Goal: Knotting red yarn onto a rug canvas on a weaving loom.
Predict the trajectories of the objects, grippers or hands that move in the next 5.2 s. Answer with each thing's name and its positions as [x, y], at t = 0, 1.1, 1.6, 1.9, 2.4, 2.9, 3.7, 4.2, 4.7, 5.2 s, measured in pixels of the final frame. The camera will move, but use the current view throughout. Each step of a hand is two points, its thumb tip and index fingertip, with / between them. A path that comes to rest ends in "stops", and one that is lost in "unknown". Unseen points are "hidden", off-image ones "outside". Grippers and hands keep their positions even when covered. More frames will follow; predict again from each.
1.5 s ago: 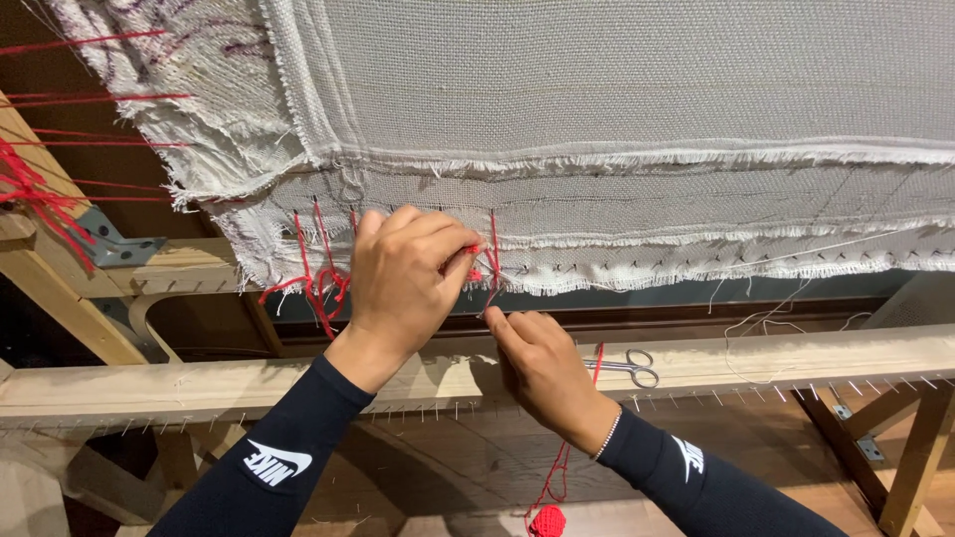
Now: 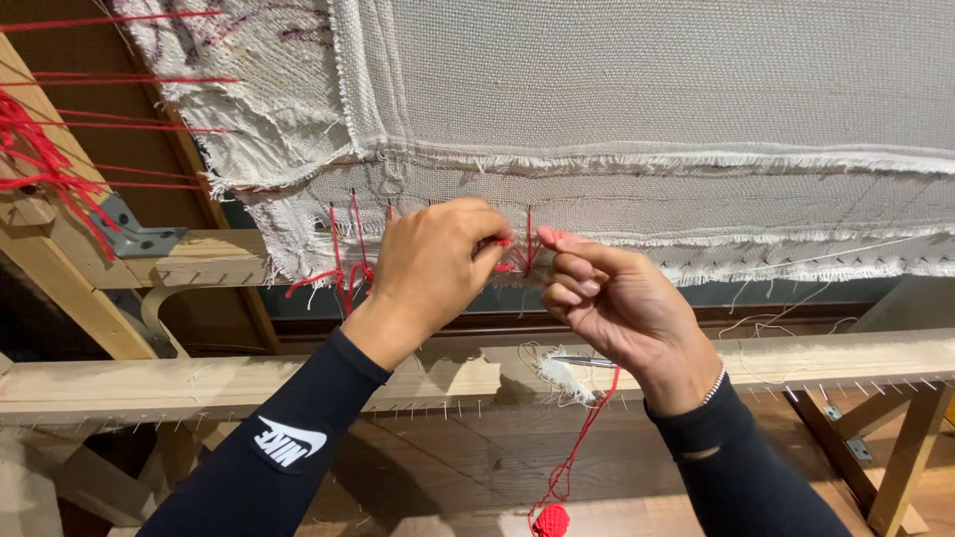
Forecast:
red yarn strand: [528, 257] [531, 265] [531, 283] [531, 276] [529, 278] [525, 286] [525, 279] [530, 282] [531, 278] [532, 270]
left hand: [509, 243]/[507, 238] [503, 298]/[496, 299] [496, 299]/[499, 297] [496, 299]/[502, 293] [498, 300]/[516, 288] [492, 299]/[499, 297] [492, 301]/[507, 292] [494, 294]/[497, 283] [494, 294]/[498, 282] [499, 306]/[503, 295]
right hand: [568, 243]/[538, 231] [583, 258]/[563, 246] [565, 334]/[556, 306] [538, 350]/[532, 303] [515, 353]/[519, 305] [527, 332]/[533, 319] [524, 329]/[528, 295] [521, 315]/[520, 285] [547, 301]/[528, 275] [560, 283]/[537, 270]

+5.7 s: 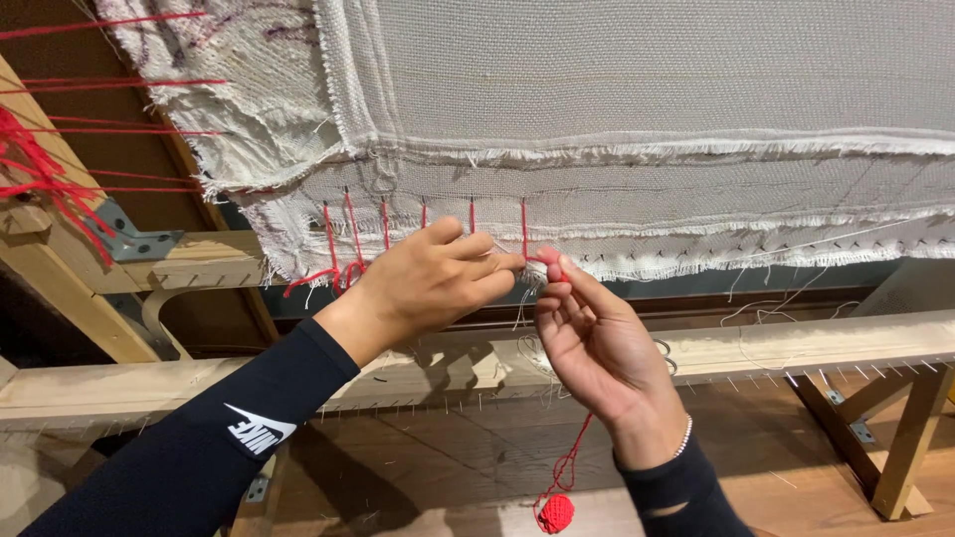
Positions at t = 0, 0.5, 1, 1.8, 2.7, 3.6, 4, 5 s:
left hand: [491, 288]/[490, 280] [486, 287]/[491, 277] [491, 294]/[497, 282] [518, 259]/[508, 258] [530, 245]/[520, 244] [533, 253]/[526, 248] [538, 257]/[526, 253] [533, 258]/[513, 255]
right hand: [575, 263]/[548, 252] [573, 253]/[557, 229] [572, 227]/[571, 216] [569, 226]/[578, 217] [573, 229]/[582, 218] [575, 234]/[584, 225] [573, 236]/[584, 228] [563, 235]/[569, 207]

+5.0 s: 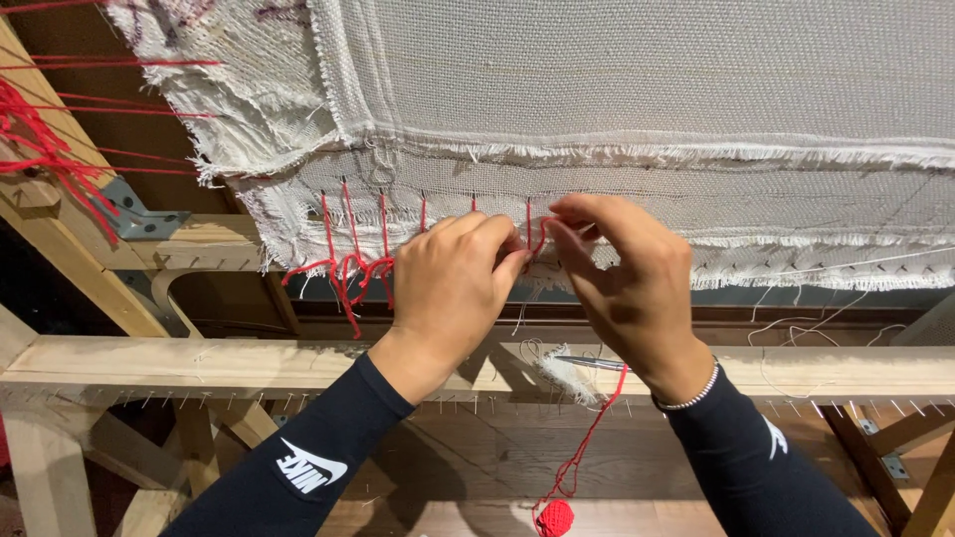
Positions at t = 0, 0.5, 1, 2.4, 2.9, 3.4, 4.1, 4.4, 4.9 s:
red yarn strand: [533, 249] [532, 236] [531, 231] [531, 246] [531, 249] [539, 249] [545, 264] [538, 270] [537, 273]
left hand: [526, 254]/[505, 250] [520, 258]/[505, 233] [521, 258]/[515, 210] [529, 253]/[501, 222] [525, 253]/[509, 222] [537, 260]/[533, 226] [534, 256]/[540, 249] [531, 266]/[540, 254] [532, 266]/[536, 259]
right hand: [553, 233]/[560, 203] [537, 228]/[548, 196] [533, 232]/[547, 204] [544, 269]/[557, 255] [544, 274]/[539, 247] [557, 282]/[567, 262] [551, 278]/[543, 303] [531, 282]/[526, 308] [547, 308]/[532, 295]

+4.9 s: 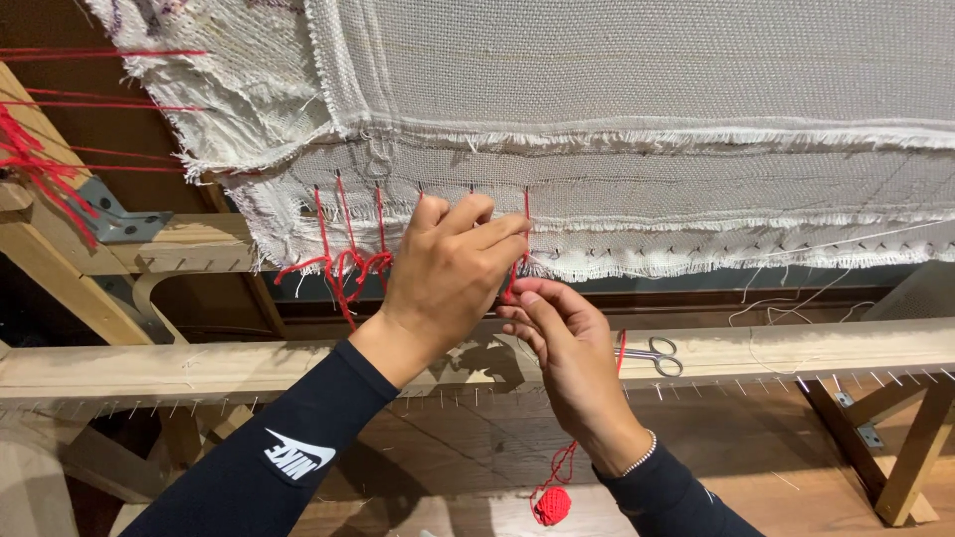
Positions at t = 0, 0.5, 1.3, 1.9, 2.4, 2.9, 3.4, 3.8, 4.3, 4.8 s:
red yarn strand: [521, 261] [525, 258] [531, 267] [537, 265] [542, 274] [532, 265] [523, 263] stops
left hand: [516, 254]/[519, 246] [504, 256]/[513, 244] [510, 275]/[495, 273] [516, 283]/[499, 283] [513, 298]/[497, 291] [514, 309]/[506, 298] [505, 286]/[510, 270] [505, 289]/[511, 268] [507, 295]/[507, 276] [503, 293]/[506, 276]
right hand: [531, 296]/[516, 284] [521, 285]/[506, 279] [538, 297]/[535, 317] [569, 291]/[576, 305] [573, 296]/[583, 298] [571, 281]/[593, 281] [560, 301]/[568, 304] [551, 302]/[557, 307] [567, 275]/[581, 278] [564, 242]/[573, 236]

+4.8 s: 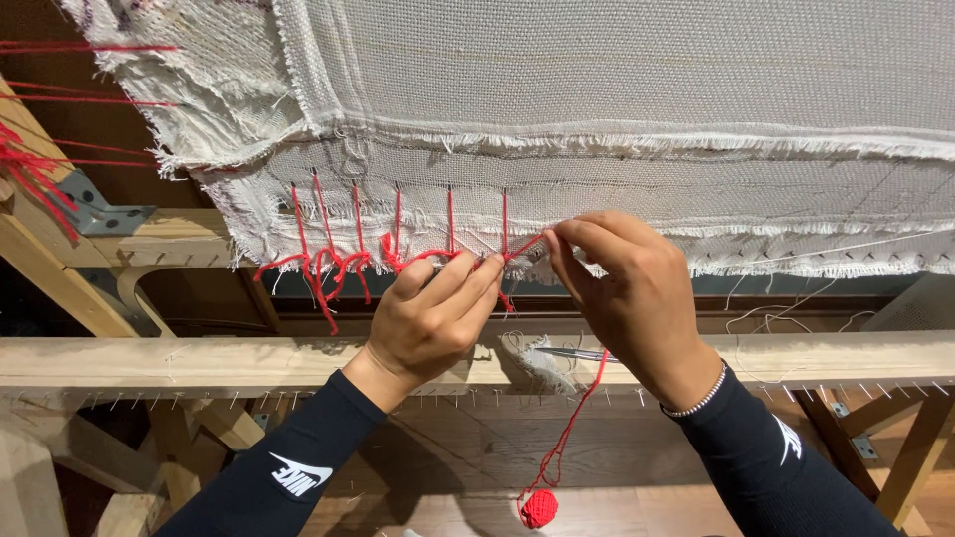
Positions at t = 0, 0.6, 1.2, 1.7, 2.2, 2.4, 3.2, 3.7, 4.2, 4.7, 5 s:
red yarn strand: [507, 257] [508, 248] [504, 230] [500, 214] [497, 218] [495, 215] [499, 249] [498, 242] [501, 253] [495, 258] [498, 247]
left hand: [489, 289]/[493, 272] [496, 288]/[495, 274] [487, 292]/[484, 286] [485, 290]/[481, 292] [482, 287]/[478, 289] [482, 287]/[478, 289] [484, 288]/[489, 268] [483, 289]/[483, 282] [487, 286]/[491, 268] [486, 286]/[485, 282] [484, 287]/[483, 285]
right hand: [548, 239]/[557, 233] [515, 223]/[532, 217] [482, 233]/[506, 214] [489, 220]/[510, 225] [479, 224]/[502, 214] [483, 208]/[502, 209] [504, 272]/[515, 263] [511, 275]/[487, 247] [522, 274]/[528, 258] [504, 282]/[482, 226] [500, 281]/[480, 247]

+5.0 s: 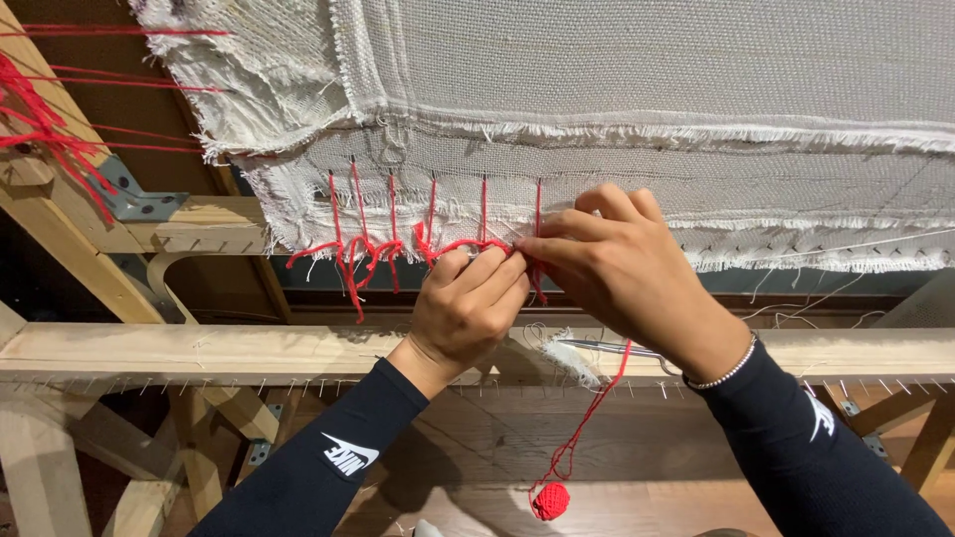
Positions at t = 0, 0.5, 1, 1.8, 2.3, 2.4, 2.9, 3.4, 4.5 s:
red yarn strand: [537, 242] [534, 253] [543, 246] [546, 248] [540, 246] [541, 245] [541, 242] [541, 239] [544, 210]
left hand: [521, 281]/[519, 279] [525, 277]/[519, 263] [537, 276]/[536, 261] [536, 263]/[537, 236] [530, 252]/[526, 244] [530, 249]/[524, 245] [520, 250]/[516, 246] [531, 247]/[520, 237] [540, 217]/[537, 200]
right hand: [539, 274]/[521, 241] [521, 257]/[538, 256] [579, 289]/[577, 270] [598, 289]/[585, 286] [606, 275]/[595, 268] [605, 273]/[597, 264] [608, 247]/[609, 238] [593, 214]/[589, 200] [561, 202]/[560, 184]

